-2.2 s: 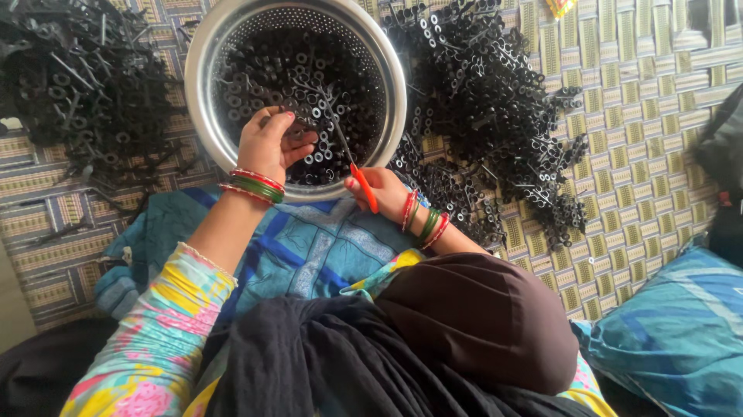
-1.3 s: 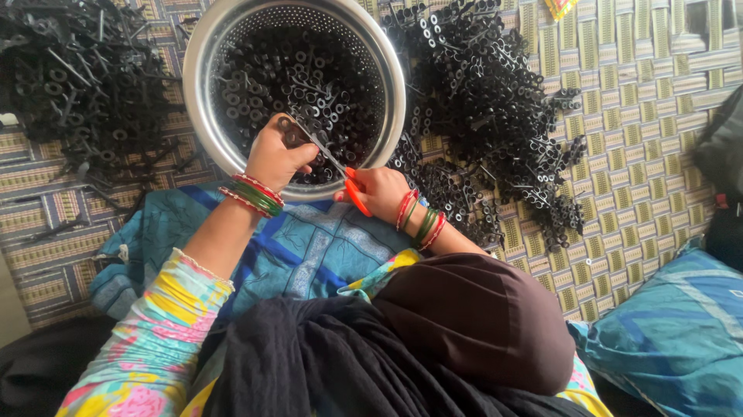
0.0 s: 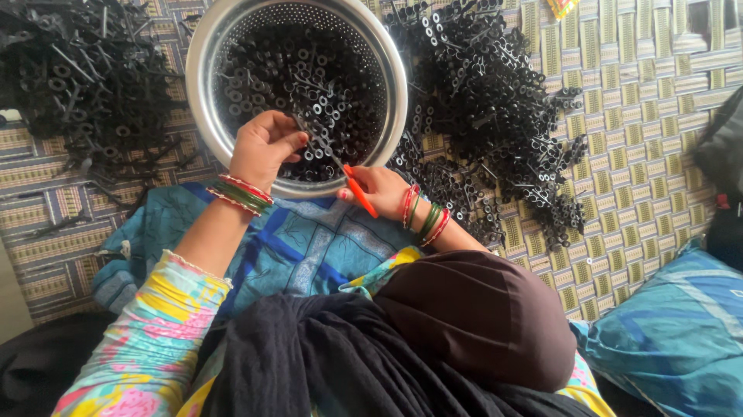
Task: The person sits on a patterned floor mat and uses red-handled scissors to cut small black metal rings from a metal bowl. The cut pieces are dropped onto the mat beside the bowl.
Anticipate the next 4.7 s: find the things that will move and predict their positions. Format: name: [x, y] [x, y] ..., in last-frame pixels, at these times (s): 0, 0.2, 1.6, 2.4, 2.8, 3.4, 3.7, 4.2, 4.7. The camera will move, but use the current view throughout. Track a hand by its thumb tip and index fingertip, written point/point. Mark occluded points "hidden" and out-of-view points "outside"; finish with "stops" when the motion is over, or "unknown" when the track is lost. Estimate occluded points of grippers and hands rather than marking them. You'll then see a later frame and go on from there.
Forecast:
black strip of rings: hidden hidden hidden hidden [286, 123] [296, 147] [302, 156] [291, 157] [299, 145]
left hand: [303, 135]/[297, 130] [306, 151]/[299, 145] [186, 88]/[188, 80] [238, 124]/[234, 121] [299, 139]/[288, 118] [316, 162]/[310, 148] [318, 172]/[317, 154] [307, 171]/[312, 166] [301, 151]/[295, 147]
right hand: [338, 194]/[359, 190] [329, 202]/[352, 195] [329, 188]/[346, 201] [341, 192]/[354, 205] [336, 197]/[355, 188] [337, 201]/[360, 198] [335, 203]/[356, 196] [341, 195]/[359, 197] [335, 210]/[355, 198]

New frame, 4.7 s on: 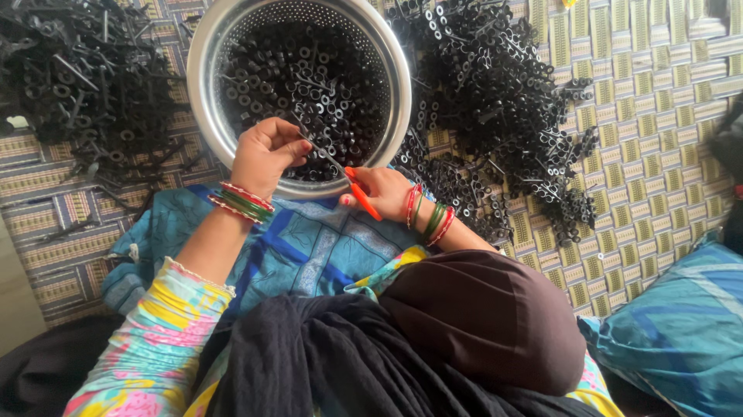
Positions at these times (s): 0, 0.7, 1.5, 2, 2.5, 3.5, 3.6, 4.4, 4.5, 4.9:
red-handled scissors: [342, 170] [346, 169] [355, 158] [356, 155] [363, 154] [343, 167] [345, 166] [359, 162] [349, 166] [343, 170]
black strip of rings: [302, 136] [317, 149] hidden hidden hidden hidden hidden hidden hidden hidden
black strip of rings: hidden hidden hidden hidden [283, 104] [308, 144] [308, 143] [290, 124] [297, 122] [310, 141]
left hand: [304, 142]/[298, 138] [323, 159]/[314, 156] [147, 68]/[192, 75] [240, 111]/[237, 116] [287, 102]/[290, 102] [326, 163]/[320, 146] [328, 161]/[321, 145] [296, 134]/[293, 126] [299, 132]/[295, 125] [317, 154]/[311, 147]
right hand: [341, 202]/[361, 189] [342, 197]/[358, 191] [351, 178]/[362, 195] [352, 176]/[364, 195] [351, 176]/[364, 176] [342, 196]/[360, 181] [342, 193]/[363, 186] [350, 182]/[359, 180] [344, 194]/[358, 183] [342, 201]/[360, 189]

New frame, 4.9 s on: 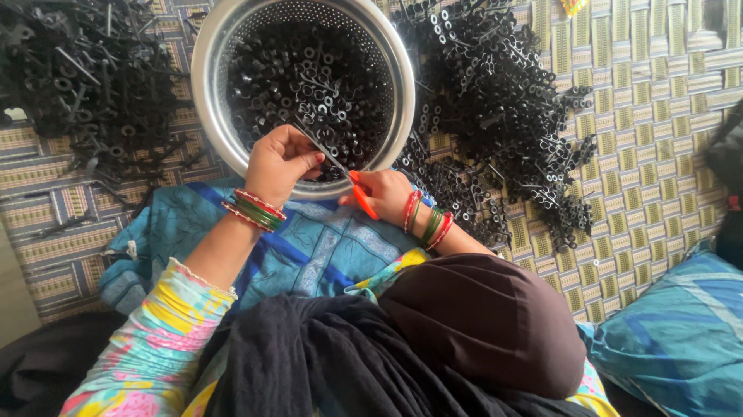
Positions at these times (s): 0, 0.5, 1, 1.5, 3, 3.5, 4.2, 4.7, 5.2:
red-handled scissors: [344, 171] [346, 173] [353, 163] [364, 153] [380, 144] [356, 161] [340, 172] [339, 170] [343, 165]
black strip of rings: [311, 142] [323, 159] [291, 144] hidden hidden hidden hidden hidden hidden
black strip of rings: hidden hidden hidden hidden [344, 188] [299, 149] [295, 142] [302, 157] [303, 156]
left hand: [318, 155]/[312, 148] [325, 167]/[318, 156] [289, 151]/[286, 140] [338, 62]/[356, 41] [332, 190]/[344, 177] [313, 160]/[312, 146] [317, 156]/[305, 144] [321, 167]/[317, 155] [314, 171]/[321, 161]
right hand: [341, 203]/[360, 192] [342, 204]/[361, 194] [348, 188]/[358, 200] [356, 171]/[361, 191] [357, 171]/[357, 174] [349, 185]/[365, 177] [338, 200]/[361, 190] [340, 198]/[360, 190] [349, 181]/[353, 187]

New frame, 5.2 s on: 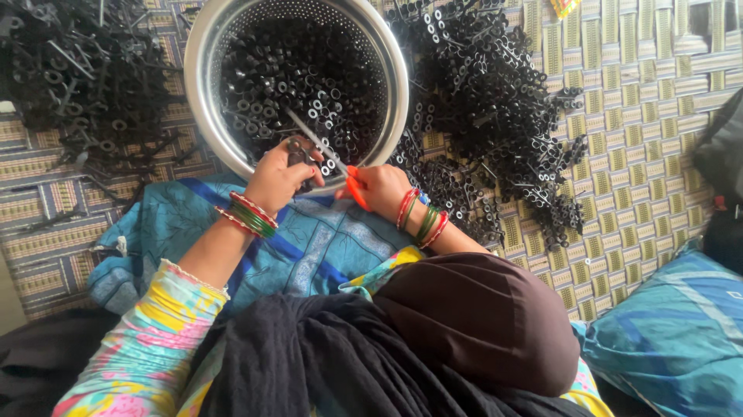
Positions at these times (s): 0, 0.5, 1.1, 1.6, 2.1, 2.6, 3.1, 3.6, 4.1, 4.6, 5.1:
black strip of rings: [300, 154] [295, 129] [304, 143] [316, 159] [297, 158] hidden hidden hidden hidden hidden hidden
black strip of rings: hidden hidden hidden hidden hidden [255, 95] [260, 105] [294, 133] [303, 144] [306, 156] [289, 119]
left hand: [310, 169]/[317, 159] [294, 138]/[291, 129] [306, 151]/[302, 143] [313, 160]/[306, 151] [287, 156]/[283, 154] [254, 114]/[269, 94] [283, 111]/[278, 102] [315, 145]/[309, 134] [319, 159]/[315, 145] [319, 172]/[315, 155] [295, 138]/[293, 132]
right hand: [344, 179]/[349, 185] [343, 197]/[354, 183] [337, 203]/[355, 190] [336, 200]/[354, 192] [343, 184]/[357, 199] [347, 178]/[355, 193] [341, 189]/[353, 178] [335, 191]/[353, 166] [337, 194]/[355, 185] [335, 194]/[353, 186] [344, 181]/[350, 183]

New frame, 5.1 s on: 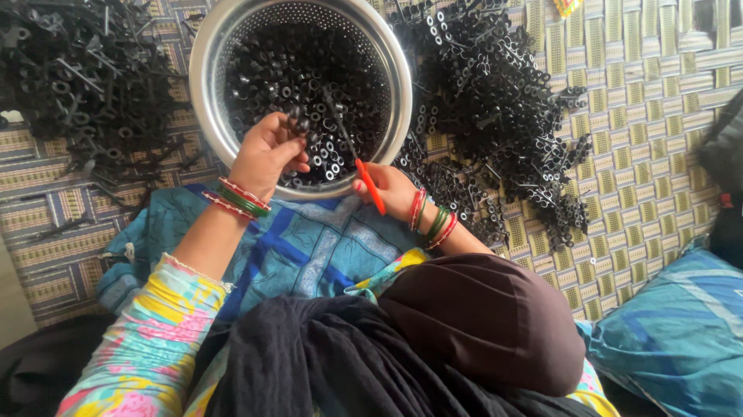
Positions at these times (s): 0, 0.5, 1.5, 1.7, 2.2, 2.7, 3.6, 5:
red-handled scissors: [356, 160] [347, 173] [346, 172] [359, 160] [358, 159] [361, 156] [345, 168] [343, 170]
black strip of rings: [296, 123] [306, 136] [307, 139] hidden hidden hidden hidden hidden
black strip of rings: hidden hidden hidden hidden hidden [285, 115] [302, 141] [310, 139]
left hand: [303, 140]/[301, 135] [312, 145]/[302, 142] [308, 145]/[300, 141] [166, 69]/[197, 68] [314, 143]/[304, 125] [285, 123]/[280, 107] [326, 155]/[314, 143] [314, 146]/[305, 140]
right hand: [351, 183]/[356, 185] [344, 208]/[353, 186] [345, 205]/[363, 196] [353, 183]/[359, 192] [354, 183]/[358, 192] [353, 181]/[363, 185] [345, 194]/[357, 182] [344, 206]/[354, 188]

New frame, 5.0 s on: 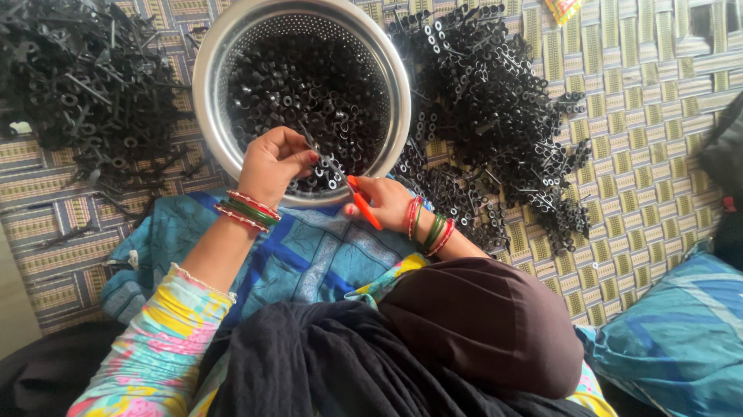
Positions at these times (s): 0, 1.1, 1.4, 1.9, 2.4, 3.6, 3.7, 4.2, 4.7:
red-handled scissors: [344, 177] [345, 178] [346, 174] [361, 161] [365, 160] [370, 157] [369, 156] [369, 156] [350, 171]
black strip of rings: [311, 147] [320, 163] [327, 172] hidden hidden hidden hidden hidden hidden
black strip of rings: hidden hidden hidden hidden hidden hidden hidden [264, 142] [286, 129]
left hand: [314, 153]/[306, 148] [322, 170]/[318, 160] [327, 179]/[323, 170] [213, 125]/[231, 131] [300, 134]/[297, 126] [295, 185]/[309, 154] [291, 186]/[303, 144] [268, 163]/[265, 162] [297, 137]/[294, 129]
right hand: [345, 213]/[354, 195] [343, 208]/[355, 198] [346, 206]/[351, 199] [355, 180]/[363, 198] [361, 177]/[366, 198] [363, 174]/[368, 195] [362, 174]/[368, 196] [361, 175]/[366, 196] [346, 201]/[363, 187]

